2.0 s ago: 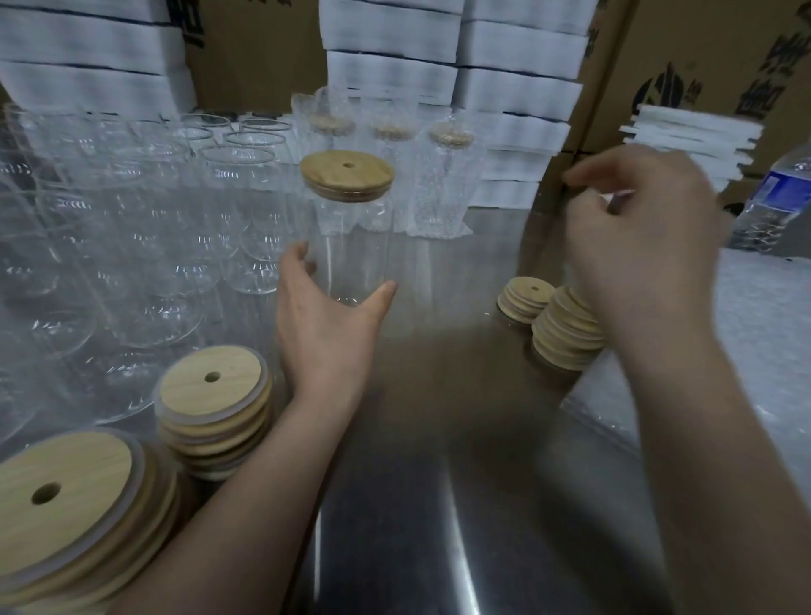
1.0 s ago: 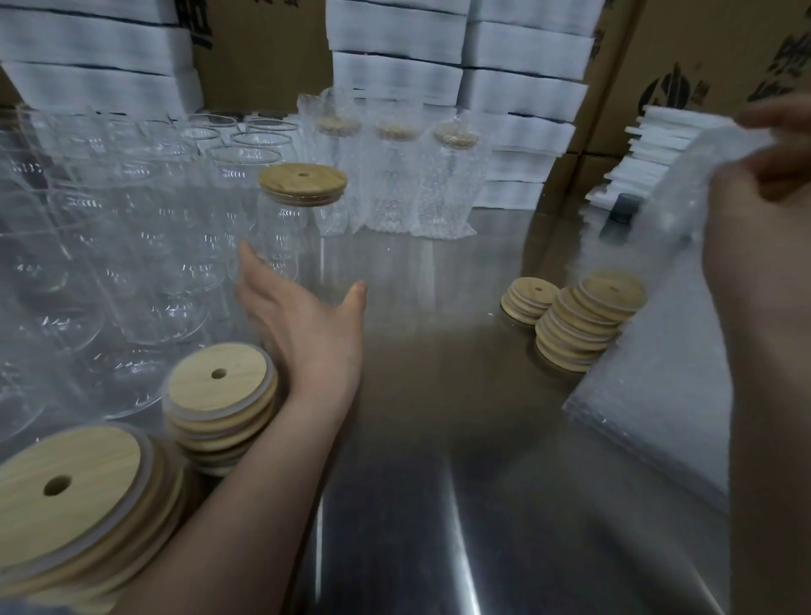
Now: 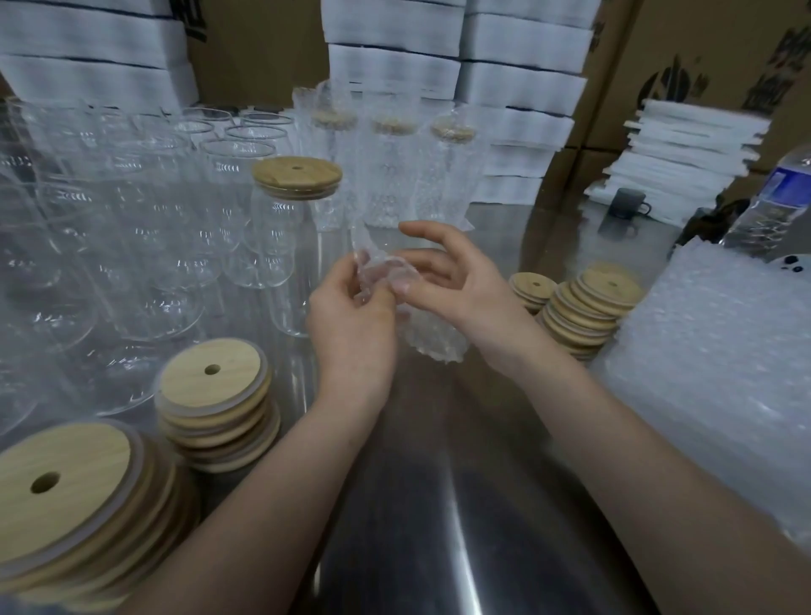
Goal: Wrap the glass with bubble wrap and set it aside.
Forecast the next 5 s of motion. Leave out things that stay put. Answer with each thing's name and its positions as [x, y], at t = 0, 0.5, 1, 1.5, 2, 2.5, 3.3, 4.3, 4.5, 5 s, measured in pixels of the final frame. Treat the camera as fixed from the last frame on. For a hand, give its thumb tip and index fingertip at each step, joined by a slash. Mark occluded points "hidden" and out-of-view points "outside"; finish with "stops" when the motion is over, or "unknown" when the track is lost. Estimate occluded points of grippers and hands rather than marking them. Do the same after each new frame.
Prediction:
glass with wooden lid: [304, 247] [304, 247] [302, 246] [401, 210] [459, 206] [463, 215] [430, 215] [422, 212] [412, 223] [402, 239]
bubble wrap pouch: [416, 298] [418, 269] [426, 271] [388, 289] [412, 284] [415, 280] [395, 251] [393, 227] [389, 236] [383, 247]
left hand: [382, 284]/[386, 260] [361, 307]/[379, 249] [358, 296]/[369, 314] [373, 272]/[384, 275] [353, 246]/[382, 278] [368, 259]/[390, 231] [444, 268]/[349, 167] [421, 286]/[333, 214] [413, 280]/[335, 211] [424, 267]/[350, 192]
right hand: [397, 287]/[402, 232] [476, 231]/[438, 204] [253, 246]/[297, 151] [453, 146]/[441, 147] [467, 162]/[529, 124] [452, 183]/[529, 137] [408, 213]/[476, 154] [400, 219]/[488, 165] [383, 233]/[464, 173] [381, 237]/[430, 190]

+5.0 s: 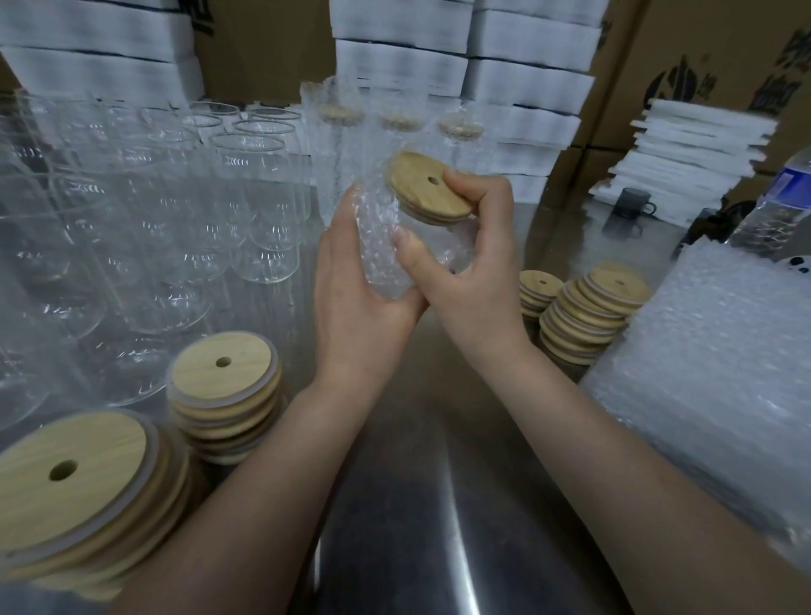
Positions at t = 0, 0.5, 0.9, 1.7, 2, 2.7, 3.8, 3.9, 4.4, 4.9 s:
glass with wooden lid: [413, 235] [405, 263] [416, 266] [430, 251] [427, 254] [424, 259] [404, 277] [403, 277] [401, 279] [427, 270]
bubble wrap pouch: [399, 241] [405, 246] [417, 247] [431, 235] [427, 235] [424, 243] [404, 265] [404, 267] [402, 271] [425, 270]
left hand: [435, 263]/[361, 187] [427, 257]/[356, 215] [411, 249]/[370, 217] [408, 314]/[379, 214] [388, 308]/[368, 220] [380, 202]/[375, 186] [332, 197]/[347, 164] [332, 202]/[346, 182] [334, 235]/[337, 213] [374, 251]/[400, 198]
right hand: [393, 232]/[443, 186] [510, 195]/[529, 136] [458, 265]/[430, 214] [454, 243]/[453, 192] [451, 235]/[454, 187] [472, 193]/[459, 182] [459, 199]/[463, 170] [461, 202]/[460, 174] [461, 222]/[462, 210] [390, 190]/[448, 194]

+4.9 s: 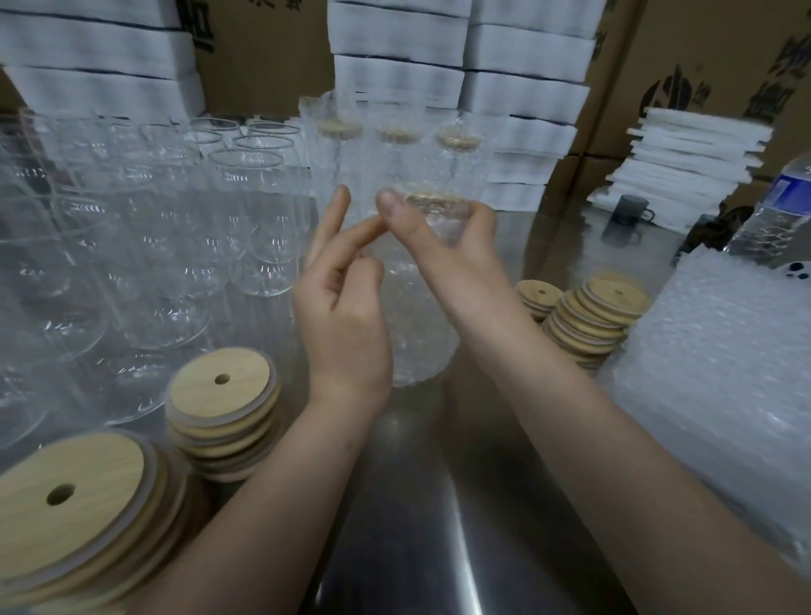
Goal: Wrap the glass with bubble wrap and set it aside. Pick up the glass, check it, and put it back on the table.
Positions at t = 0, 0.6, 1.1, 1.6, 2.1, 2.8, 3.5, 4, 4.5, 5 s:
glass with wooden lid: [421, 281] [442, 211] [532, 192] [495, 185] [487, 185] [495, 184] stops
bubble wrap pouch: [418, 281] [438, 211] [527, 192] [493, 180] [486, 180] [495, 177] stops
clear drinking glass: [256, 223] [256, 223] [256, 223] [256, 223] [256, 223] [250, 211] [354, 191] [424, 273] [412, 261] [380, 277]
left hand: [367, 264]/[392, 211] [374, 301]/[386, 269] [366, 319]/[385, 304] [367, 316]/[384, 303] [368, 321]/[388, 307] [364, 312]/[382, 298] [328, 291]/[335, 271] [453, 275]/[392, 233] [407, 261]/[386, 230] [388, 223]/[361, 224]
right hand: [382, 203]/[441, 205] [429, 151]/[489, 169] [517, 148]/[577, 154] [478, 148]/[528, 145] [479, 143]/[526, 143] [236, 170]/[242, 151] [330, 173]/[396, 132] [444, 224]/[453, 216] [420, 238]/[400, 239] [405, 230]/[399, 219]

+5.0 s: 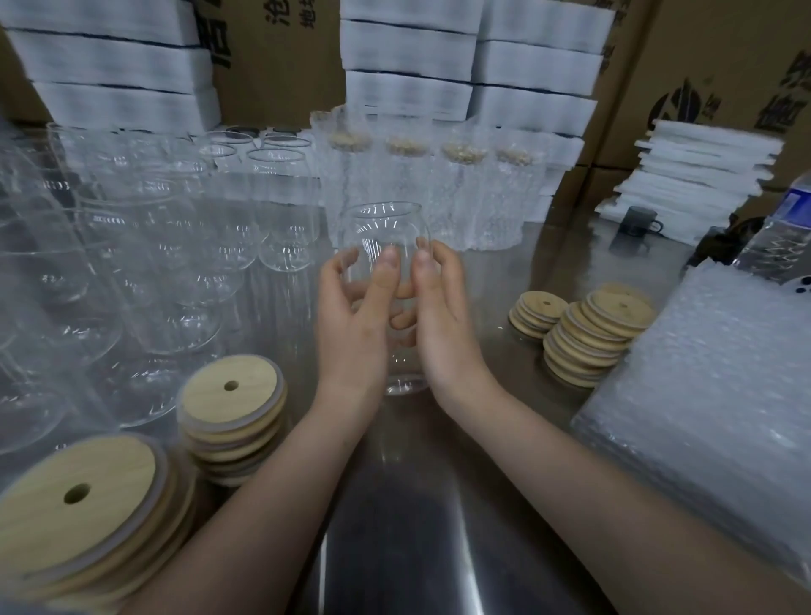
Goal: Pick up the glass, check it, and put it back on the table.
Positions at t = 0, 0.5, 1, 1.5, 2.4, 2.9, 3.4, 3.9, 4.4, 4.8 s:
clear drinking glass: [390, 297] [406, 299] [427, 302] [422, 297] [414, 297] [406, 292] [411, 300] [415, 288] [434, 298] [434, 292]
left hand: [399, 246]/[372, 245] [346, 252]/[384, 254] [425, 248]/[401, 246] [399, 250]/[385, 245] [387, 251]/[399, 253] [371, 220]/[394, 233] [342, 244]/[366, 233] [456, 256]/[372, 219] [384, 234]/[412, 237] [420, 234]/[394, 215]
right hand: [415, 252]/[409, 240] [448, 244]/[401, 265] [454, 249]/[398, 267] [471, 239]/[426, 251] [443, 242]/[401, 260] [461, 229]/[411, 256] [453, 241]/[390, 258] [467, 243]/[420, 246] [454, 245]/[414, 271] [480, 226]/[418, 250]

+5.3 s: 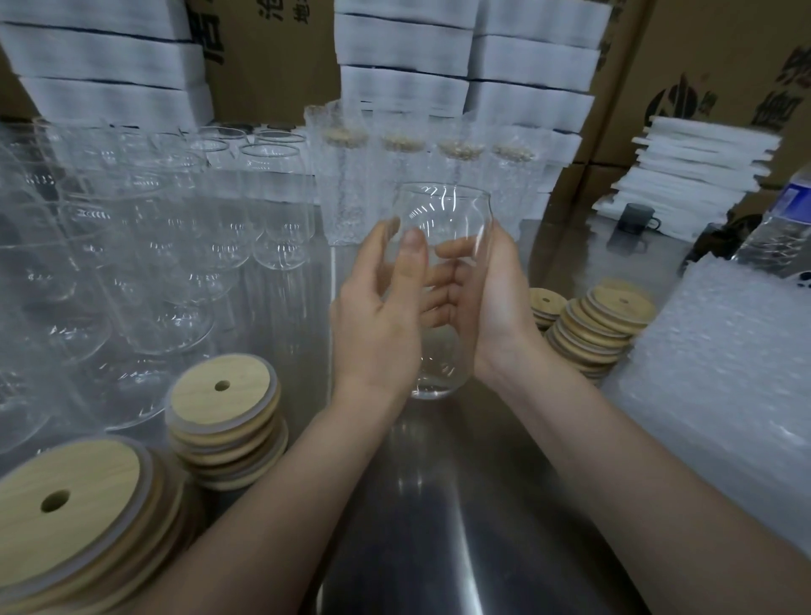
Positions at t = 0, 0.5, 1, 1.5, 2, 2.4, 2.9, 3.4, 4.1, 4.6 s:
clear drinking glass: [438, 290] [431, 286] [421, 281] [466, 258] [455, 247] [439, 249] [446, 242] [448, 240] [455, 241] [418, 256]
left hand: [412, 229]/[415, 209] [355, 239]/[397, 235] [365, 224]/[411, 224] [390, 288]/[444, 304] [382, 254]/[458, 280] [381, 264]/[420, 304] [380, 264]/[413, 287] [376, 252]/[416, 281] [427, 285]/[404, 221] [441, 306]/[379, 209]
right hand: [482, 220]/[437, 257] [476, 232]/[437, 238] [389, 257]/[449, 206] [470, 219]/[497, 196] [435, 240]/[503, 185] [410, 259]/[494, 180] [413, 253]/[498, 188] [415, 247]/[501, 181] [419, 246]/[512, 174] [427, 251]/[456, 204]

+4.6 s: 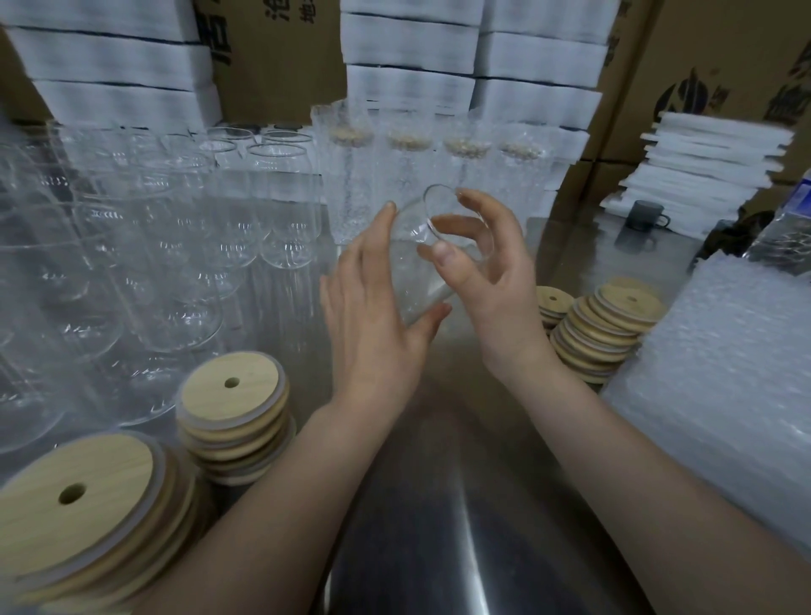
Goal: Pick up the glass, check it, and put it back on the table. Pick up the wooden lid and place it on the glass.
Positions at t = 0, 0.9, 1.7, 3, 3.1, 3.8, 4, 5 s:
clear drinking glass: [422, 254] [408, 257] [401, 261] [448, 309] [452, 313] [446, 283] [403, 273] [354, 266]
left hand: [445, 303]/[383, 206] [418, 299]/[385, 215] [396, 305]/[381, 210] [498, 317]/[431, 255] [498, 320]/[445, 268] [456, 260]/[440, 249] [442, 257]/[372, 227] [396, 276]/[289, 215]
right hand: [431, 249]/[460, 201] [469, 216]/[450, 204] [421, 272]/[451, 225] [500, 233]/[441, 224] [506, 232]/[440, 226] [483, 243]/[458, 251] [482, 282]/[488, 247] [510, 279]/[497, 242]

